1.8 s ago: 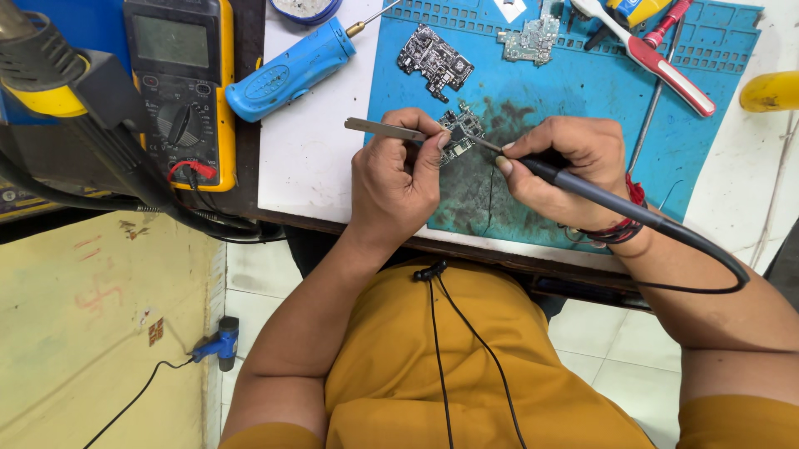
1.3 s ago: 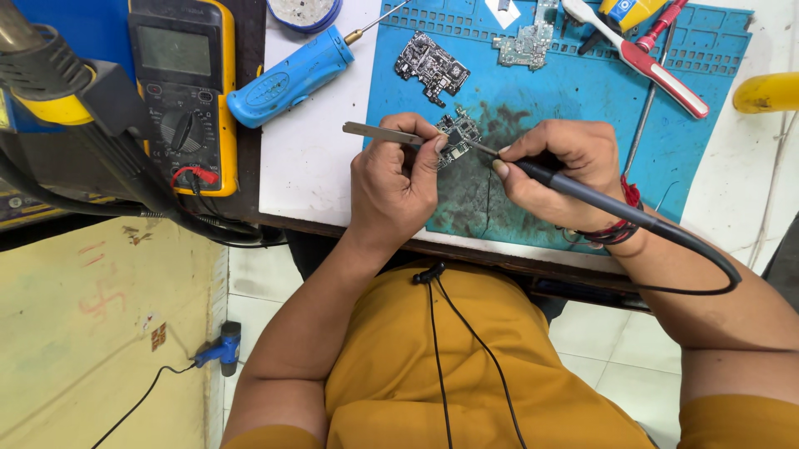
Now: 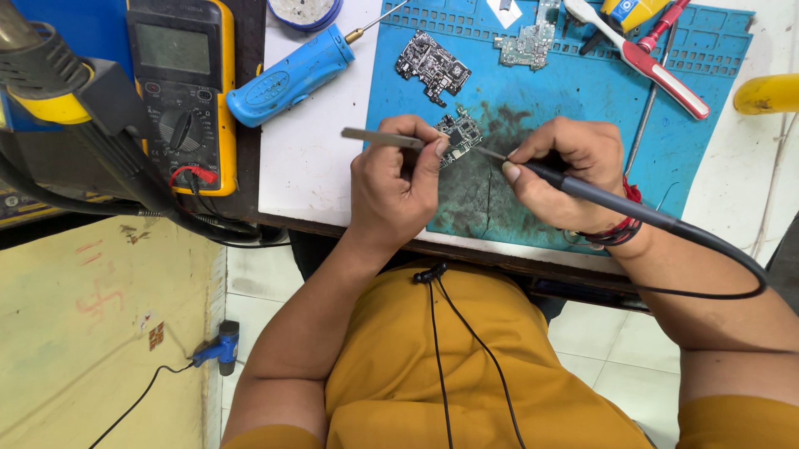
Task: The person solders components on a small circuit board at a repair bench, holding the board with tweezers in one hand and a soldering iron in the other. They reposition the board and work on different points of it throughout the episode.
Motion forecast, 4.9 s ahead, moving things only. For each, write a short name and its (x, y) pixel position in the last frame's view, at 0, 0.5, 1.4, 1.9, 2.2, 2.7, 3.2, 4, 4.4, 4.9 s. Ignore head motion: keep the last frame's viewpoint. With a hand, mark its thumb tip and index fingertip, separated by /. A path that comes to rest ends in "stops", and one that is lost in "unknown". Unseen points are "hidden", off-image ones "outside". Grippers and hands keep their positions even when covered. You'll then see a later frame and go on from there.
metal tweezers: (395, 140) (394, 162) (314, 174) (265, 53) outside outside (447, 36) (445, 22) (445, 28) (446, 21)
grey and black soldering iron: (581, 188) (583, 194) (676, 259) (687, 238) (726, 160) (719, 177) (736, 211) (708, 237) (702, 247) (701, 252)
small dark green circuit board: (457, 137) (455, 150) (426, 171) (430, 169) (430, 169) (452, 179) (473, 198) (466, 200) (463, 206) (463, 207)
left hand: (440, 140)/(432, 135) (441, 161)/(427, 152) (399, 172)/(385, 158) (382, 90)/(363, 66) (436, 43)/(431, 18) (446, 103)/(445, 79) (473, 152)/(473, 134) (474, 141)/(470, 119) stops
right hand: (514, 165)/(525, 161) (517, 170)/(531, 167) (528, 207)/(557, 192) (549, 186)/(574, 170) (596, 119)/(605, 114) (581, 159)/(591, 155) (587, 198)/(606, 186) (560, 215)/(582, 204) (560, 223)/(578, 208) (557, 228)/(576, 213)

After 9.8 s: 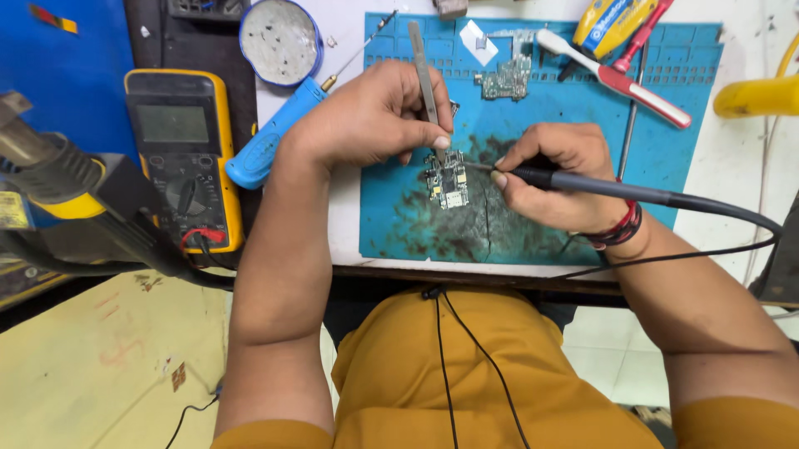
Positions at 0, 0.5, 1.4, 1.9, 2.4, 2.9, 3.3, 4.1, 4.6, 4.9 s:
metal tweezers: (426, 87) (425, 87) (396, 99) (364, 149) (355, 150) (367, 146) stops
left hand: (447, 147)/(446, 136) (449, 143)/(443, 132) (425, 141)/(417, 122) (415, 159)/(401, 148) (409, 156)/(393, 147) (414, 154)/(401, 149) (416, 150)/(403, 147) stops

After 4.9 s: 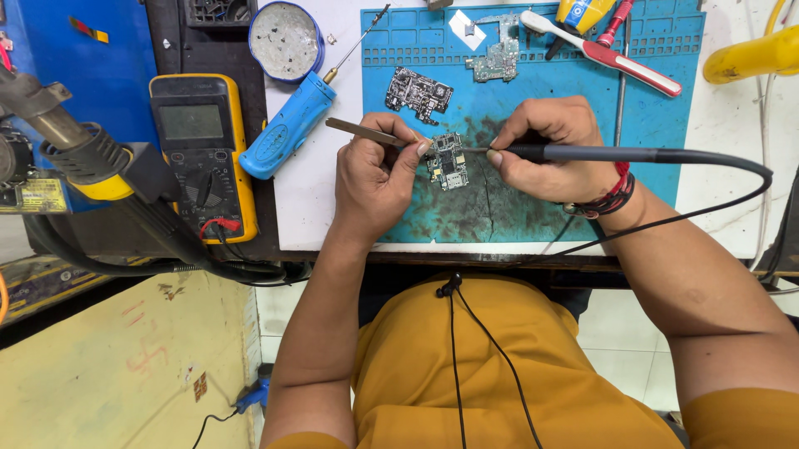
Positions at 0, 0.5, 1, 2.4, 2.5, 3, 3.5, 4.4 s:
right hand: (495, 156)/(505, 151) (493, 154)/(501, 148) (492, 155)/(502, 147) (483, 155)/(493, 140) (482, 154)/(492, 139) (480, 155)/(490, 140) (481, 157)/(491, 145) (481, 159)/(491, 148)

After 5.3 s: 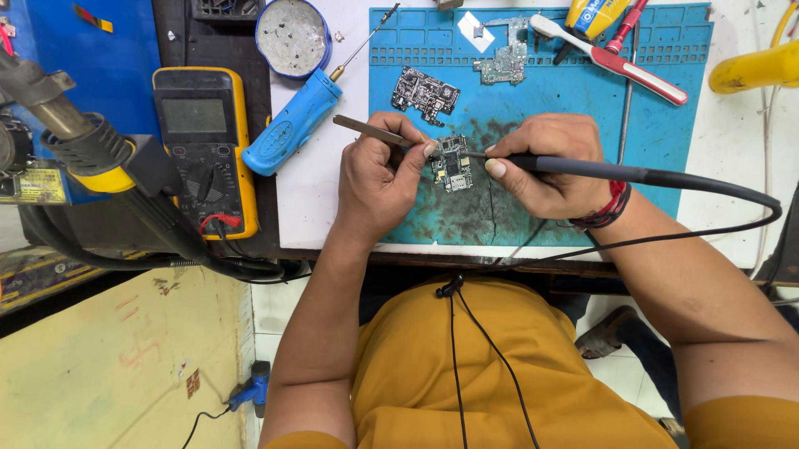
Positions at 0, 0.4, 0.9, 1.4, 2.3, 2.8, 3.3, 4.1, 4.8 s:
metal tweezers: (383, 135) (384, 135) (384, 135) (384, 135) (385, 129) (359, 153) (375, 182) (419, 179) (419, 180)
grey and black soldering iron: (563, 166) (562, 164) (563, 164) (562, 165) (510, 192) (489, 192) (540, 207) (550, 233) (550, 233)
small dark green circuit board: (452, 163) (451, 164) (452, 164) (452, 164) (453, 166) (463, 169) (462, 170) (470, 168) (469, 168)
left hand: (429, 143)/(416, 142) (430, 144)/(417, 141) (430, 144)/(417, 141) (430, 143)/(417, 140) (426, 137)/(413, 133) (401, 154)/(388, 145) (419, 173)/(418, 161) (452, 176)/(449, 168) (452, 175)/(447, 169)
right hand: (488, 164)/(498, 154) (488, 162)/(499, 152) (489, 161)/(498, 151) (489, 162)/(498, 152) (470, 198)/(465, 130) (454, 197)/(479, 134) (506, 186)/(550, 138) (507, 197)/(518, 192) (507, 197)/(517, 191)

